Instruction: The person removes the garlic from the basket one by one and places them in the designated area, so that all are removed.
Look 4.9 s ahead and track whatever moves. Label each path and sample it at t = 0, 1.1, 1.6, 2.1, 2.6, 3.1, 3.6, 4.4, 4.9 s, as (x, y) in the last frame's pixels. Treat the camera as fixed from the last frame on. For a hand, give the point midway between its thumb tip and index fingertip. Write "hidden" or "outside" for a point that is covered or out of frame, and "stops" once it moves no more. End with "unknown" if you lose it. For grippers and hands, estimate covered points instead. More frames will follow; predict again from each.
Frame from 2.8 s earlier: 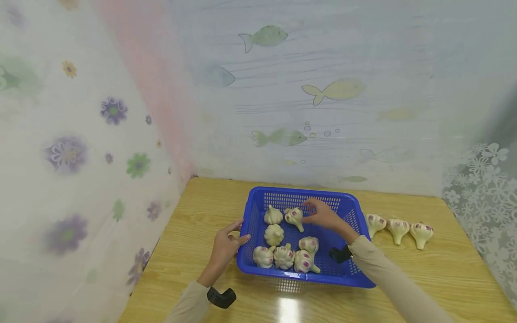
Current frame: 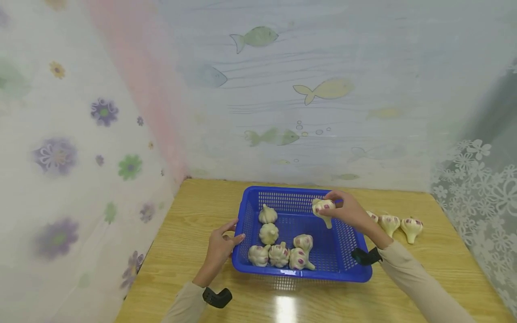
white garlic bulb with purple spots: (323, 209) (346, 207) (356, 208) (369, 210) (382, 212) (394, 216) (404, 218) (419, 223) (431, 226)
right hand: (319, 206) (343, 201) (352, 203) (364, 204) (377, 205) (388, 208) (399, 211) (417, 217) (429, 218)

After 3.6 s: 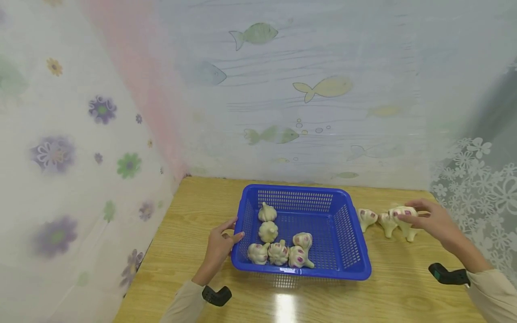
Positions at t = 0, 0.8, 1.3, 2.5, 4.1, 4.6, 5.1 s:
white garlic bulb with purple spots: (403, 216) (418, 222) (430, 224) (438, 232) stops
right hand: (399, 209) (416, 215) (428, 216) (438, 225) unknown

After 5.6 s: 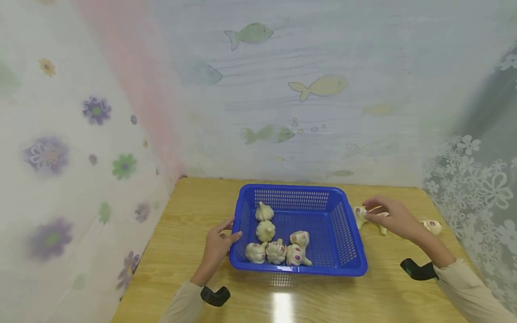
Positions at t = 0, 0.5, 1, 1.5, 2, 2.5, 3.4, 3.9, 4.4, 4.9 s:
white garlic bulb with faint purple marks: (300, 239) (300, 239) (300, 239) (300, 239) (300, 239) (300, 239) (298, 238) (303, 229) (314, 220) (326, 216)
right hand: (360, 210) (342, 217) (326, 222) (313, 226) (304, 229) (295, 232) (291, 236) (296, 226) (306, 216) (318, 211)

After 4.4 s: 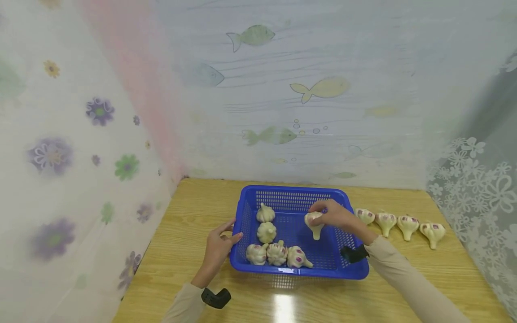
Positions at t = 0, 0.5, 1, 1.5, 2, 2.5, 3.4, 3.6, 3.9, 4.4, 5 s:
white garlic bulb with faint purple marks: (315, 222) (327, 219) (341, 218) (351, 221) (361, 226) (369, 230) (373, 235) (373, 237) (373, 239) (372, 243) (370, 248)
right hand: (307, 218) (319, 213) (332, 212) (344, 213) (355, 217) (362, 221) (366, 225) (366, 229) (365, 233) (365, 236) (362, 239)

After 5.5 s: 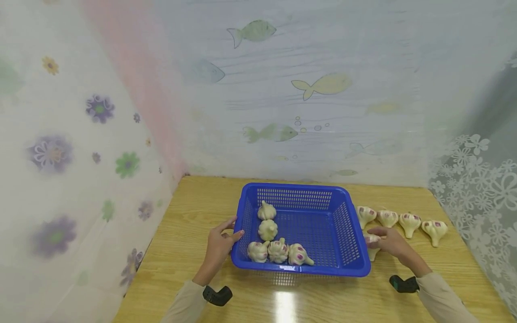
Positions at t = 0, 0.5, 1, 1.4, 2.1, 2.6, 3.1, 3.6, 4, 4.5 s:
right hand: (365, 239) (365, 239) (369, 235) (368, 226) (341, 223) (329, 227) (315, 231) (303, 235) (295, 242) (291, 253)

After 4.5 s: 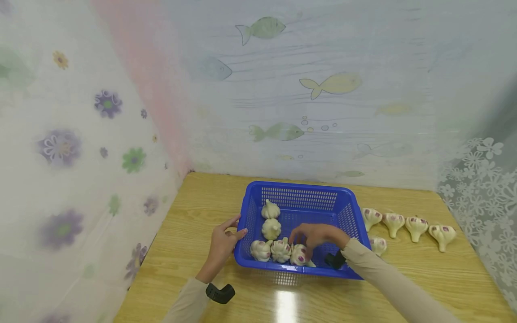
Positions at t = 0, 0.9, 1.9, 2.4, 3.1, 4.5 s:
white garlic bulb with purple spots: (301, 255) (304, 251) (316, 240) (323, 237) (338, 234) (372, 229)
right hand: (295, 253) (297, 249) (312, 238) (323, 235) (335, 230) (367, 223)

